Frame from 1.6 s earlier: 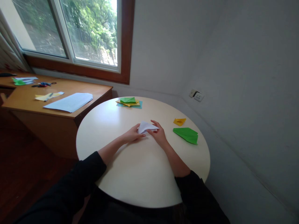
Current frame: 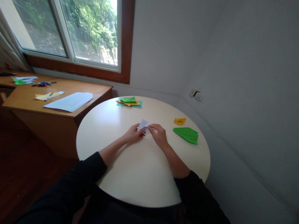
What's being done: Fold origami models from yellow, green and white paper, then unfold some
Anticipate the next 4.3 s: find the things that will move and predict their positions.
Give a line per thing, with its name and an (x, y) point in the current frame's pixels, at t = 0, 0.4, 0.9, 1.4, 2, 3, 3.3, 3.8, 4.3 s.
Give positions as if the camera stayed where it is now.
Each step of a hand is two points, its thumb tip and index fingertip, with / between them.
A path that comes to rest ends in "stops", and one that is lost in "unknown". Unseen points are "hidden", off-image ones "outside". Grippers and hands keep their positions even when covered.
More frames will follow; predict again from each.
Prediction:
left hand: (147, 129)/(145, 129) (146, 126)/(145, 129) (146, 128)/(146, 131) (145, 131)/(147, 130) (147, 131)/(147, 126) (145, 127)/(144, 123) (145, 126)/(141, 122) (144, 128)/(145, 126) (144, 123)/(145, 127)

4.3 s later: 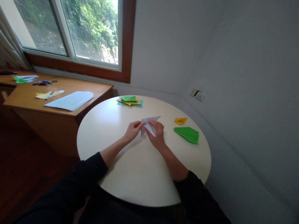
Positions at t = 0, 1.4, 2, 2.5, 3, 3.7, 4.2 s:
white origami paper: (148, 124) (147, 122) (142, 119) (142, 124) (142, 125) stops
left hand: (145, 123)/(145, 127) (145, 122)/(144, 126) (139, 120)/(138, 121) (139, 122)/(138, 123) (141, 122)/(140, 123) (144, 124)/(142, 124) (144, 122)/(141, 122)
right hand: (147, 128)/(147, 122) (142, 130)/(142, 124) (141, 132)/(139, 129) (145, 129)/(152, 121) (146, 128)/(143, 125) (149, 125)/(152, 125) (152, 124)/(154, 119)

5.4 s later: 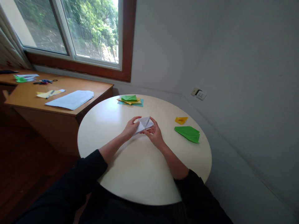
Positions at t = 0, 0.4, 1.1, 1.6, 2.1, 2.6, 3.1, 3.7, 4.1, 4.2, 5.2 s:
left hand: (141, 121)/(142, 117) (142, 123)/(143, 118) (143, 126)/(143, 118) (141, 128)/(145, 120) (145, 128)/(144, 128) (143, 128)/(142, 127) (144, 126)/(142, 126) (143, 126)/(143, 119) (141, 124)/(142, 118) stops
right hand: (143, 130)/(149, 117) (144, 130)/(151, 117) (147, 128)/(148, 120) (148, 127)/(147, 126) (149, 126)/(148, 125) (149, 125)/(148, 126) (149, 126)/(151, 118) (147, 128)/(144, 125) (146, 129)/(142, 126) (146, 129)/(142, 127) (148, 129)/(145, 127)

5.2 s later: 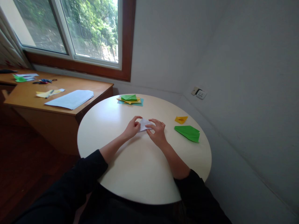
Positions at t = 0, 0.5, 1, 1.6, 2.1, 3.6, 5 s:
left hand: (140, 125)/(143, 119) (146, 126)/(144, 127) (143, 126)/(142, 125) (145, 125)/(143, 120) (144, 124)/(145, 119) (143, 123)/(142, 123) (142, 126)/(143, 114)
right hand: (148, 128)/(145, 127) (148, 127)/(146, 126) (150, 125)/(149, 120) (149, 126)/(147, 123) (150, 126)/(147, 124) (145, 130)/(140, 129) (148, 127)/(146, 125)

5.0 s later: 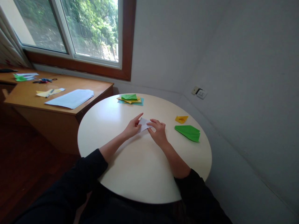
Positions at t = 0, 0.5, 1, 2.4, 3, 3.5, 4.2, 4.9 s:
left hand: (142, 126)/(143, 113) (143, 123)/(141, 121) (145, 126)/(144, 120) (143, 121)/(140, 123) (144, 124)/(143, 113) (143, 125)/(145, 116) (141, 126)/(146, 119) (143, 129)/(147, 120)
right hand: (149, 127)/(146, 125) (149, 127)/(148, 125) (154, 123)/(153, 123) (151, 125)/(148, 124) (151, 126)/(145, 123) (152, 126)/(148, 120) (152, 126)/(149, 120) (150, 127)/(150, 122)

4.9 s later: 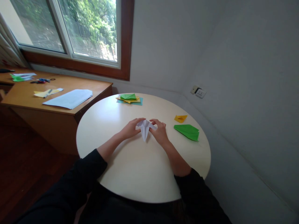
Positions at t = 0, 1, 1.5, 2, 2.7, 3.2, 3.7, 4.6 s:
white origami paper: (146, 128) (145, 123) (144, 121) (143, 119) (146, 119) (147, 124) stops
left hand: (142, 129)/(146, 119) (139, 126)/(144, 119) (139, 121)/(139, 118) (139, 121)/(138, 117) (140, 123)/(139, 126) (143, 128)/(142, 129) (144, 127)/(144, 127) (143, 124)/(143, 122)
right hand: (149, 126)/(149, 121) (147, 126)/(151, 117) (150, 124)/(154, 115) (152, 125)/(148, 121) (156, 123)/(154, 120) (158, 122)/(157, 120) (154, 123)/(157, 118) (154, 124)/(156, 118)

